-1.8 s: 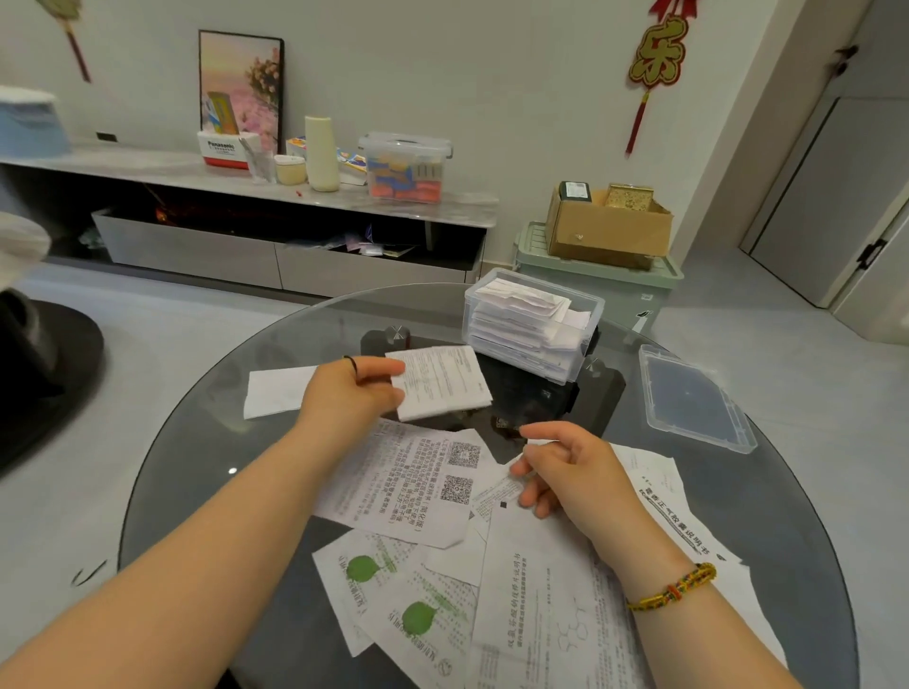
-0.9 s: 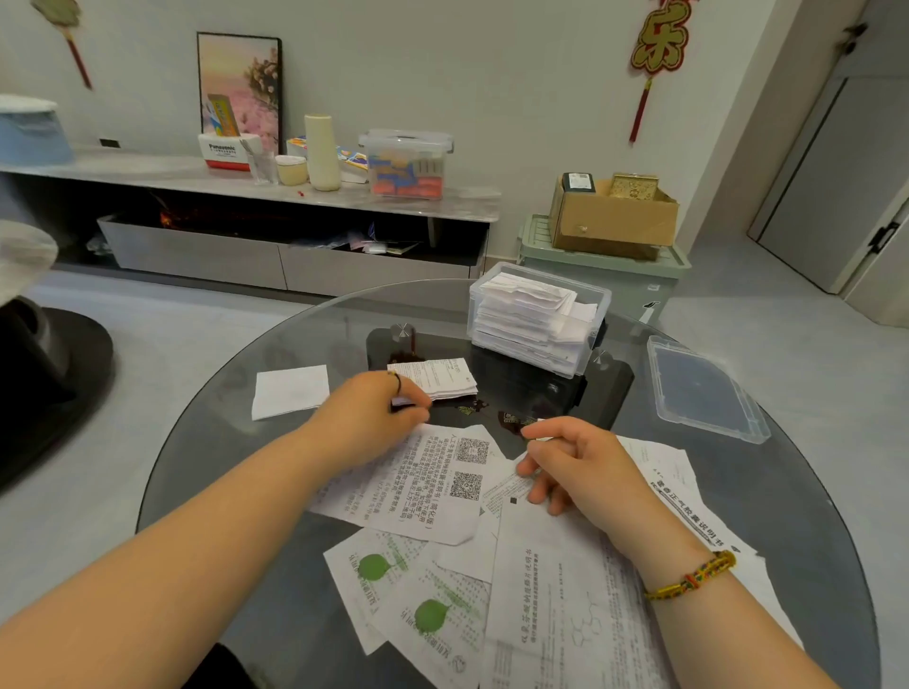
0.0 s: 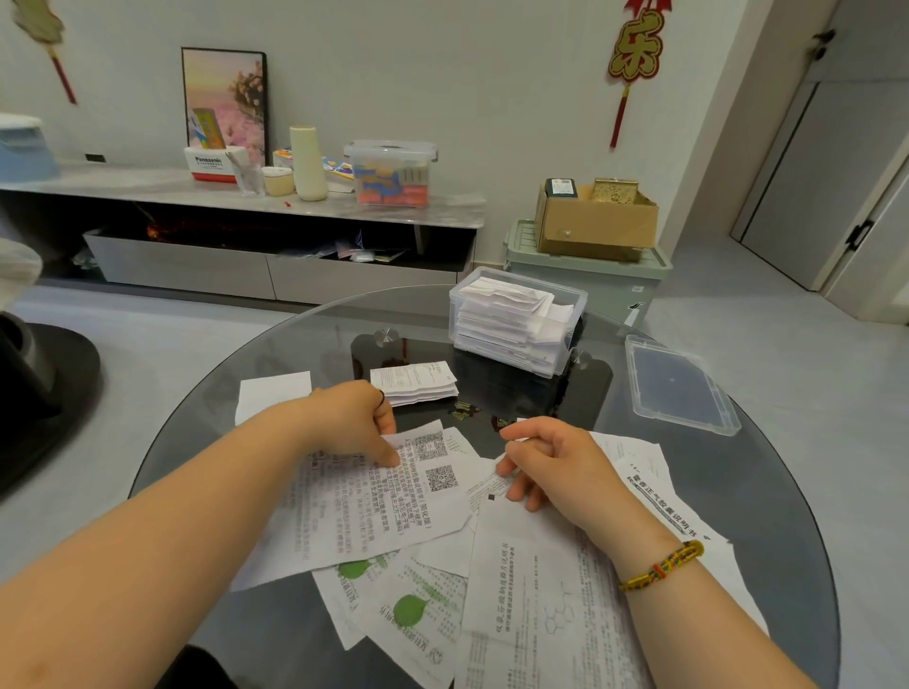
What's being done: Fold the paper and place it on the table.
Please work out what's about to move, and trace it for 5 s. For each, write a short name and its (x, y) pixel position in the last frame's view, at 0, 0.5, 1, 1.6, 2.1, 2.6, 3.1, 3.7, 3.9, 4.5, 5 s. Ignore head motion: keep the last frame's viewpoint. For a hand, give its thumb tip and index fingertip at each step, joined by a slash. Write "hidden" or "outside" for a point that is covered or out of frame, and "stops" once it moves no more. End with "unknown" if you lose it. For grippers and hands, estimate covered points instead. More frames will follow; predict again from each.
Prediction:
leaflet with two QR codes: (358, 500) (383, 423) (456, 431) (475, 434) (479, 468) (480, 449) (474, 463) (488, 452) (489, 455) (451, 439) (415, 370)
left hand: (406, 458)/(392, 445) (386, 341)/(385, 352) (421, 402)/(433, 409) (419, 419)/(436, 416) (412, 408)/(433, 413) (433, 428)/(438, 409) (437, 419)/(451, 422) (438, 431)/(452, 424) (430, 437)/(450, 432) (417, 420)/(421, 408) (384, 367)/(386, 358)
right hand: (503, 443)/(491, 436) (512, 393)/(492, 405) (502, 433)/(486, 436) (519, 433)/(500, 426) (518, 428)/(504, 430) (539, 389)/(499, 401) (506, 457)/(499, 452) (506, 443)/(486, 437) (515, 445)/(503, 448) (505, 438)/(494, 432) (514, 433)/(495, 432)

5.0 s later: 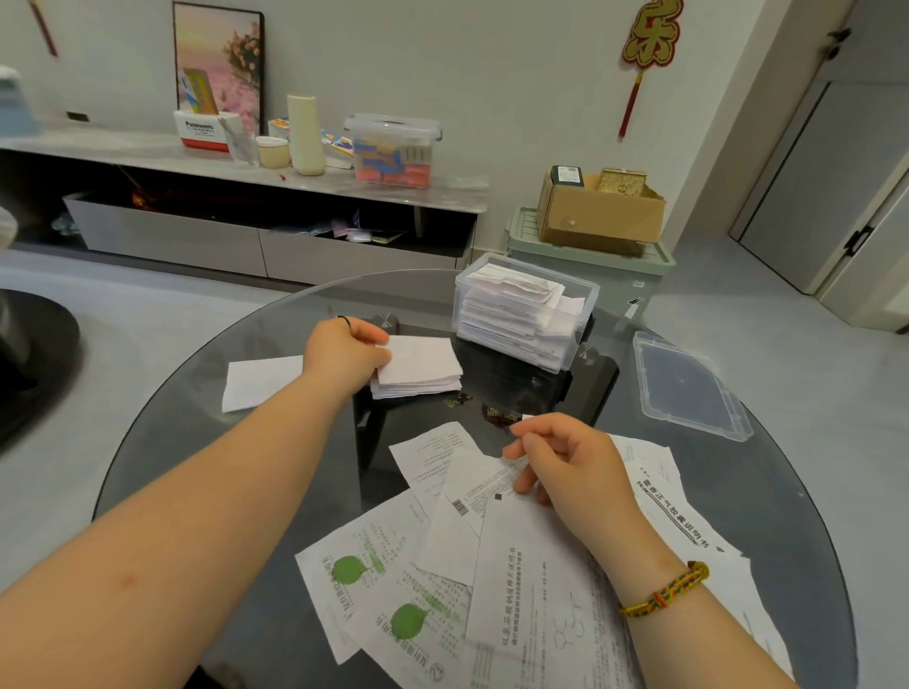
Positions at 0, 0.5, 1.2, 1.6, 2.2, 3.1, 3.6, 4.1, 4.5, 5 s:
leaflet with two QR codes: (418, 359) (412, 364) (411, 360) (397, 366) stops
leaflet with black edge marks: (551, 594) (551, 594) (551, 594) (579, 637) (592, 602) (490, 435) (496, 491) (501, 502) (471, 416) (490, 469)
left hand: (384, 355)/(387, 346) (372, 364)/(387, 357) (397, 344)/(401, 331) (548, 548)/(543, 474) (517, 448)/(524, 426) (419, 424)/(434, 427) (413, 427)/(436, 425) (440, 456)/(449, 422) (413, 406)/(417, 398) (449, 436)/(466, 448)
right hand: (523, 432)/(504, 431) (522, 429)/(504, 427) (525, 426)/(509, 427) (554, 426)/(537, 422) (569, 499)/(570, 512) (529, 435)/(509, 425) (537, 448)/(530, 434) (539, 436)/(530, 407) (561, 427)/(490, 407) (522, 468)/(500, 461)

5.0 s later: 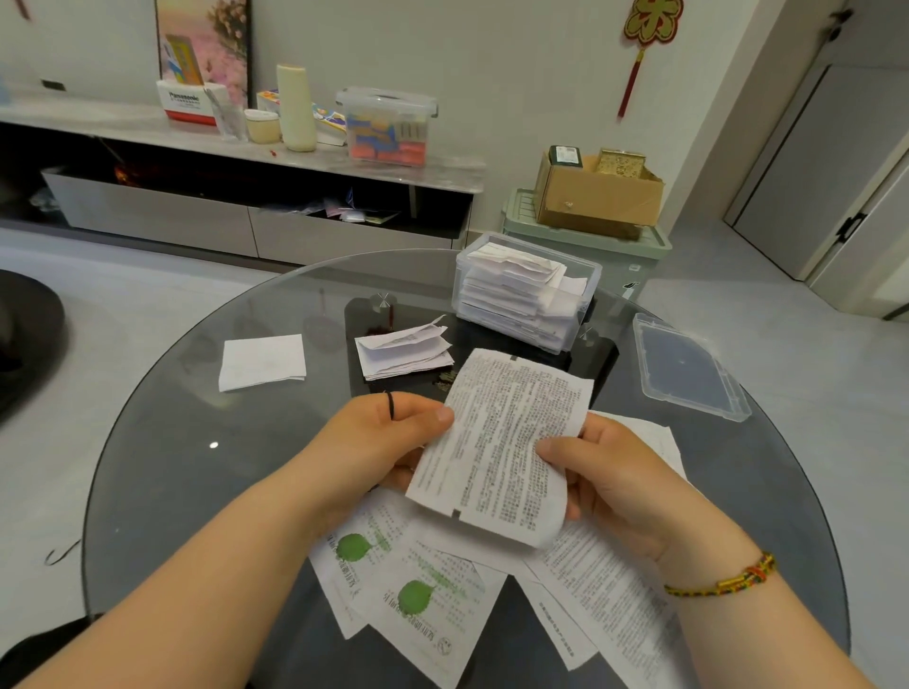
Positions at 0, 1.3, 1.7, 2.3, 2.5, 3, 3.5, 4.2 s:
leaflet with black edge marks: (500, 446) (495, 440) (501, 420) (476, 302) (406, 319) (374, 335) (376, 334) (387, 333)
two-column printed leaflet: (604, 582) (604, 582) (604, 582) (604, 582) (604, 582) (604, 582) (604, 582) (580, 528)
left hand: (454, 414)/(471, 426) (450, 436)/(452, 417) (385, 346)/(402, 344) (368, 361)/(394, 342) (359, 365)/(385, 344) (334, 361)/(357, 329) (339, 346)/(368, 329) (386, 343)/(401, 326)
right hand: (527, 447)/(505, 440) (524, 417)/(496, 413) (537, 415)/(519, 404) (537, 312)/(520, 304) (453, 326)/(438, 316) (430, 341)/(427, 333) (431, 303)/(453, 296) (537, 468)/(547, 425)

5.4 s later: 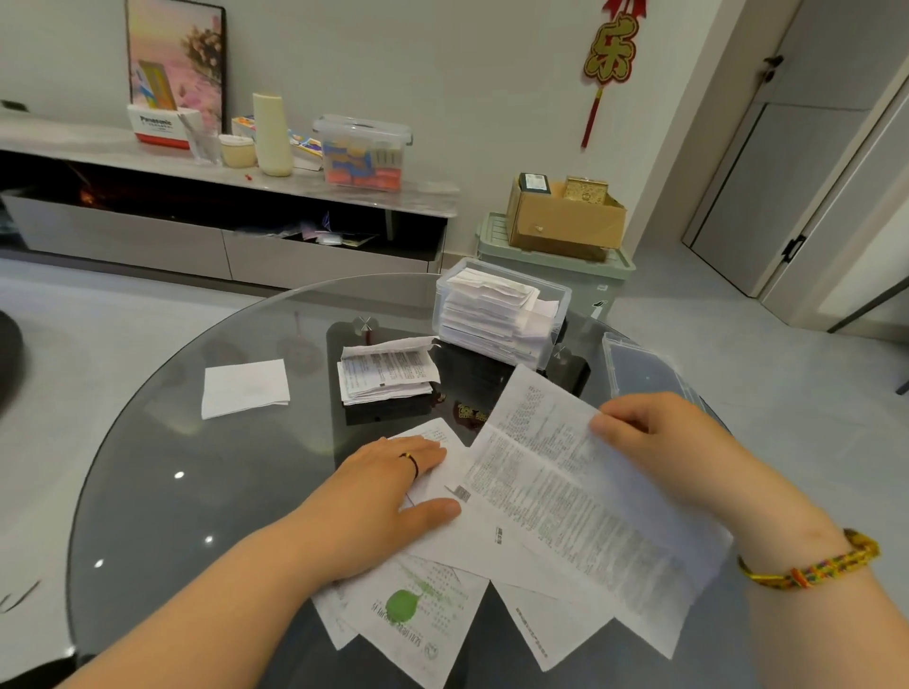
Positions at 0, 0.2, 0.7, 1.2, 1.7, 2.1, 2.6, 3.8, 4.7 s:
two-column printed leaflet: (582, 504) (535, 426) (465, 443) (462, 487) (467, 460) (459, 432) (459, 456) (455, 465) (451, 402)
left hand: (464, 492)/(456, 423) (443, 442)/(453, 406) (402, 416)/(422, 434) (390, 423)/(417, 425) (409, 431)/(405, 383) (406, 424)/(403, 393) (416, 440)/(431, 442) (412, 434)/(417, 425) (374, 385)/(380, 365)
right hand: (586, 410)/(588, 449) (580, 371)/(556, 389) (499, 420)/(479, 408) (500, 439)/(487, 431) (525, 393)/(494, 388) (475, 444)/(474, 425) (472, 462)/(454, 447) (473, 449)/(458, 440) (481, 402)/(465, 391)

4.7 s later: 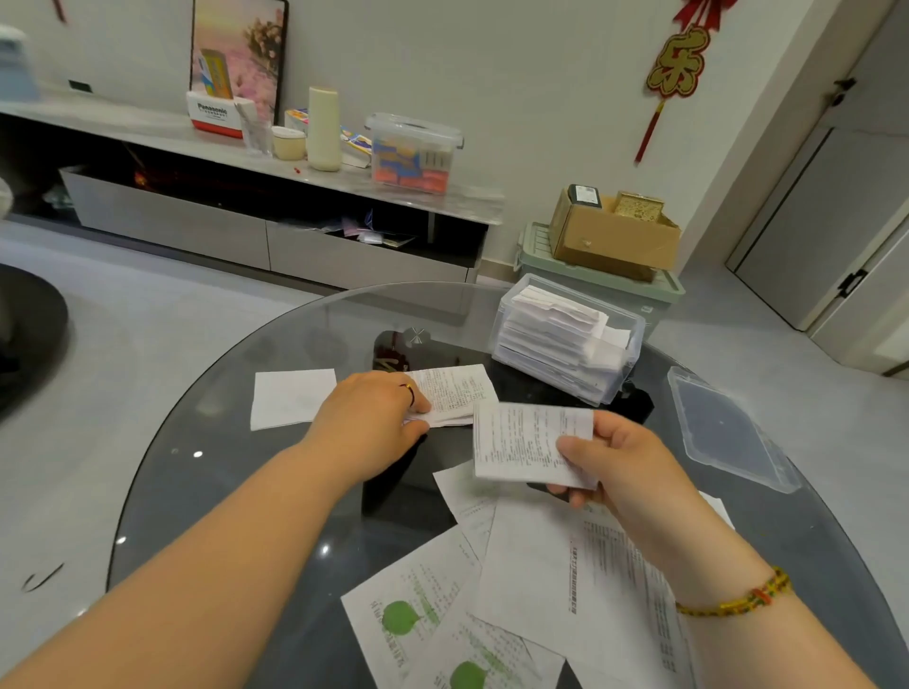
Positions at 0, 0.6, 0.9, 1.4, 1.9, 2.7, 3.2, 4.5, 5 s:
two-column printed leaflet: (533, 443) (442, 389) (432, 389) (453, 367) stops
leaflet with red logo and barcode: (585, 582) (585, 582) (585, 582) (585, 582) (583, 576) (571, 487) (525, 476) (510, 512) (506, 453)
left hand: (432, 407)/(436, 384) (413, 410)/(396, 388) (422, 401)/(416, 373) (434, 390)/(432, 333) (468, 421)/(467, 364) (498, 470)/(507, 447) (480, 475)/(520, 480) (491, 489)/(496, 466) (480, 469)/(482, 469)
right hand: (554, 440)/(537, 427) (468, 381)/(465, 371) (447, 378)/(488, 336) (507, 374)/(521, 348) (586, 557)/(576, 489) (609, 473)/(605, 473) (583, 487)/(564, 468) (560, 505)/(553, 485) (573, 483)/(560, 468)

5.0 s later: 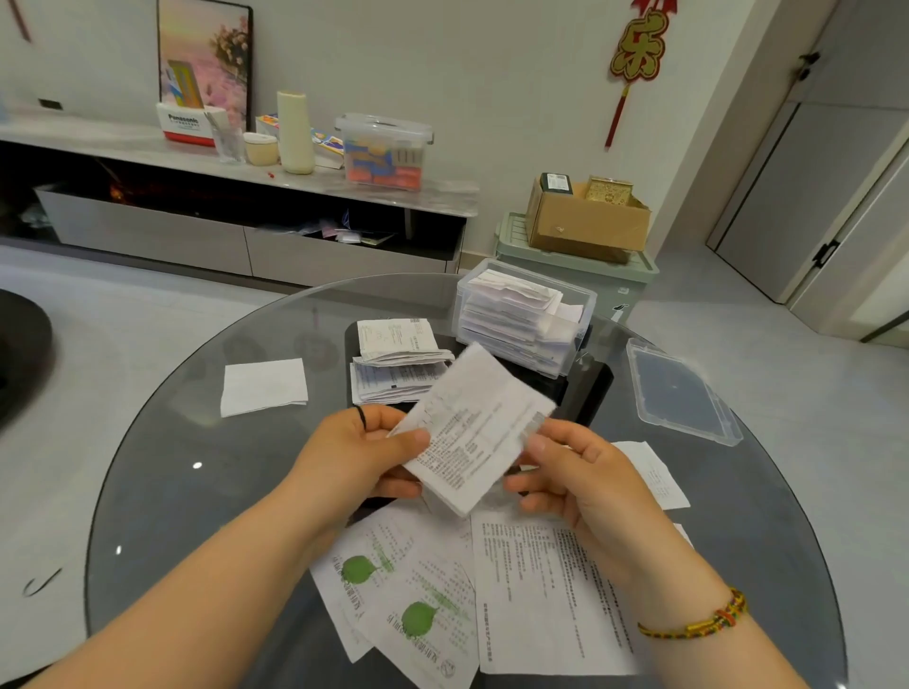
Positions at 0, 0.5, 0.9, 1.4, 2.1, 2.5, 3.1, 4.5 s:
two-column printed leaflet: (399, 341) (399, 341) (399, 341) (403, 350) (402, 358) (397, 340) (408, 372) (397, 389)
leaflet with red logo and barcode: (470, 428) (489, 454) (460, 441) (487, 412) (488, 414) (490, 413) (498, 405) (495, 402)
left hand: (430, 435)/(431, 435) (447, 466)/(440, 463) (406, 396)/(419, 411) (395, 350)/(371, 303) (390, 363)/(376, 347) (369, 341)/(389, 300) (378, 360)/(405, 355) (390, 403)/(385, 381)
right hand: (514, 442)/(503, 430) (507, 445)/(495, 437) (479, 421)/(468, 408) (506, 405)/(500, 389) (507, 401)/(501, 385) (508, 401)/(503, 387) stops

